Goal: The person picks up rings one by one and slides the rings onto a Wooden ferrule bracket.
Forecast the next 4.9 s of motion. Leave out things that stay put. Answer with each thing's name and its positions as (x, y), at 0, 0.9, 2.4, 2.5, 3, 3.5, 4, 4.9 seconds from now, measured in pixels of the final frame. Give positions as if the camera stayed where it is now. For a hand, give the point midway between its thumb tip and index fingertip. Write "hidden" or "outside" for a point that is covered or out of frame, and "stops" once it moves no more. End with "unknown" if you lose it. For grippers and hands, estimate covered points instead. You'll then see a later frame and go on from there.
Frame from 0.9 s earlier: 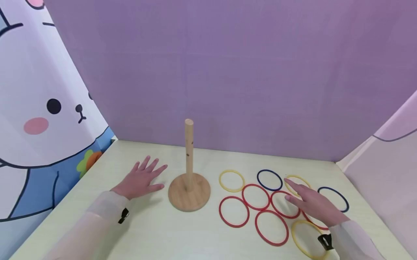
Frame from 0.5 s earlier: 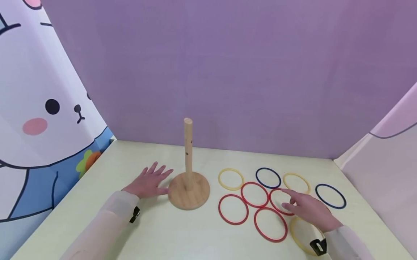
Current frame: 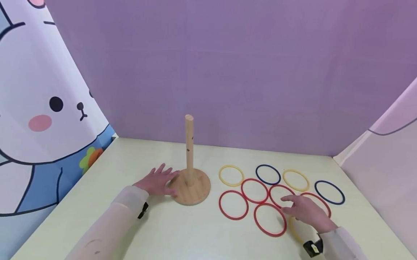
red plastic ring: (270, 220) (270, 220) (265, 220) (265, 220) (261, 212) (256, 191) (249, 170) (224, 141)
right hand: (280, 207) (275, 214) (273, 216) (271, 216) (269, 206) (266, 184) (261, 166) (237, 137)

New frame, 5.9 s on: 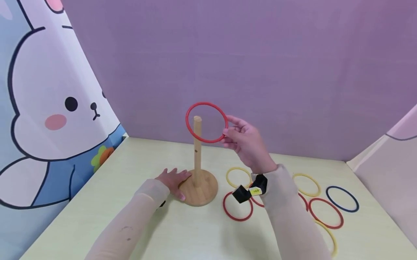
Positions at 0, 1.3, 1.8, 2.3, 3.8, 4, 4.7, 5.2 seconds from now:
red plastic ring: (207, 122) (206, 145) (203, 166) (201, 176) (201, 186) stops
right hand: (223, 123) (217, 139) (214, 161) (211, 172) (211, 182) (211, 183) (213, 185) (219, 184)

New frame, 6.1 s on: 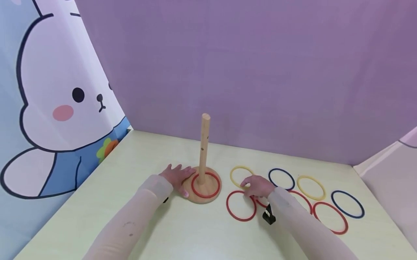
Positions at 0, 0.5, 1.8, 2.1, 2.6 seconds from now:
red plastic ring: (241, 206) (239, 207) (238, 208) (238, 201) (242, 184)
right hand: (241, 193) (241, 196) (241, 198) (243, 190) (249, 175)

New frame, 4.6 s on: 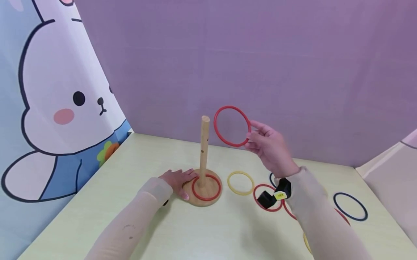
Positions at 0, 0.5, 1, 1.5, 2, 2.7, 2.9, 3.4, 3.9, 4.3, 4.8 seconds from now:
red plastic ring: (233, 126) (217, 122) (212, 126) (210, 132) (210, 140) (213, 159) (212, 160) (212, 165) (211, 171) (210, 175) (207, 178)
right hand: (246, 127) (232, 123) (227, 125) (224, 131) (224, 137) (226, 156) (225, 158) (224, 162) (223, 167) (221, 171) (218, 176)

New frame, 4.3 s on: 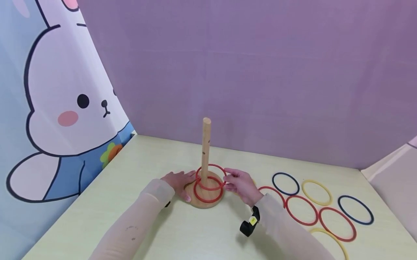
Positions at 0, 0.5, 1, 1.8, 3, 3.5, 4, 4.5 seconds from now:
red plastic ring: (211, 177) (208, 181) (207, 184) (208, 187) (206, 191) stops
yellow plastic ring: (243, 185) (243, 185) (243, 185) (243, 185) (243, 185) (243, 185) (242, 186) (238, 194)
right hand: (223, 174) (220, 178) (219, 180) (218, 184) (236, 174) (244, 181) (244, 184) (242, 185)

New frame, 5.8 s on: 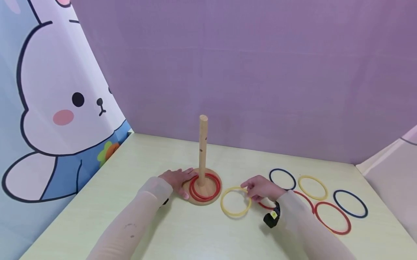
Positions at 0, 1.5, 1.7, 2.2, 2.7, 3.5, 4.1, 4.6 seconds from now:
yellow plastic ring: (236, 201) (236, 160) (237, 152) (234, 136) (228, 123) (210, 125) (206, 132) (207, 136)
right hand: (242, 193) (249, 156) (250, 149) (248, 134) (242, 121) (225, 122) (220, 128) (220, 131)

